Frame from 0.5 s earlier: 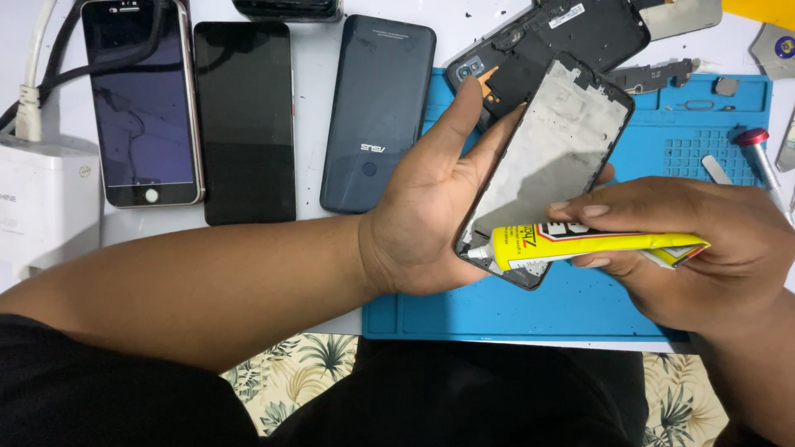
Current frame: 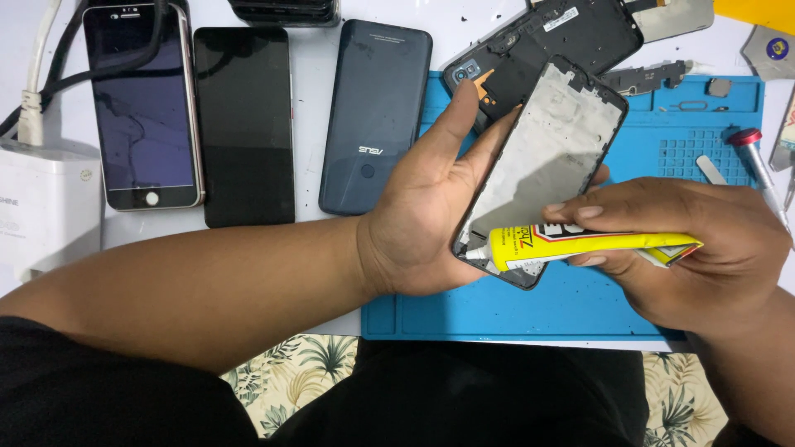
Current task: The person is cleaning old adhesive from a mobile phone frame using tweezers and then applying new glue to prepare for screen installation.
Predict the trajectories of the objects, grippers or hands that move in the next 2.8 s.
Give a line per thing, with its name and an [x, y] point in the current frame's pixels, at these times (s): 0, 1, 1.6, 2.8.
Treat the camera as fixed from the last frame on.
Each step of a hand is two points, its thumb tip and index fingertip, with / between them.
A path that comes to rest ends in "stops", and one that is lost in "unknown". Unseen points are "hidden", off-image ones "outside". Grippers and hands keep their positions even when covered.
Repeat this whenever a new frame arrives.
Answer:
phone frame with silver plate: [542, 173] [541, 173] [541, 176] [558, 175]
yellow glue tube: [581, 242] [580, 242] [583, 233] [602, 208]
right hand: [575, 257]/[587, 213] [570, 254]/[584, 215] [571, 249]/[589, 204] [595, 230]/[608, 180]

